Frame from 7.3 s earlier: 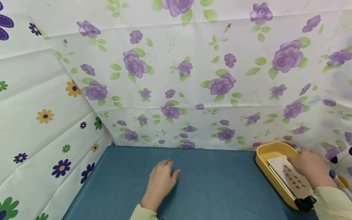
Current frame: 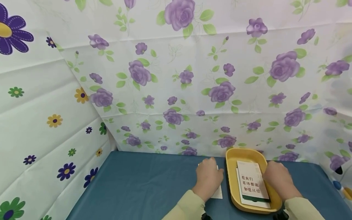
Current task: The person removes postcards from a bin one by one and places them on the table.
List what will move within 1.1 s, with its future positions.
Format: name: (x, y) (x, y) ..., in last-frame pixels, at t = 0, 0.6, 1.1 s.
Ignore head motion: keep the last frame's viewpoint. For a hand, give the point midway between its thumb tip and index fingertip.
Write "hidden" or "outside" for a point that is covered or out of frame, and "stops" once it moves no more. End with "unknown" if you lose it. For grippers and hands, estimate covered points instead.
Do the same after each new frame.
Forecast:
cream postcard with two lines of red text: (217, 187) (210, 180) (210, 180)
left hand: (216, 168) (247, 177) (249, 187)

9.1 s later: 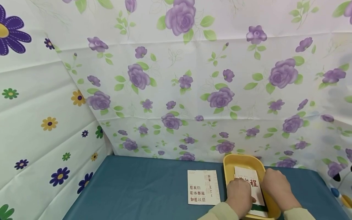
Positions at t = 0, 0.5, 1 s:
left hand: (247, 194) (243, 192) (242, 185)

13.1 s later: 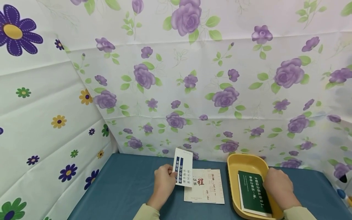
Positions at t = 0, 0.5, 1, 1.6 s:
white postcard with blue stripes: (183, 167) (187, 180) (187, 182) (188, 184)
left hand: (174, 168) (178, 181) (177, 185) (175, 187)

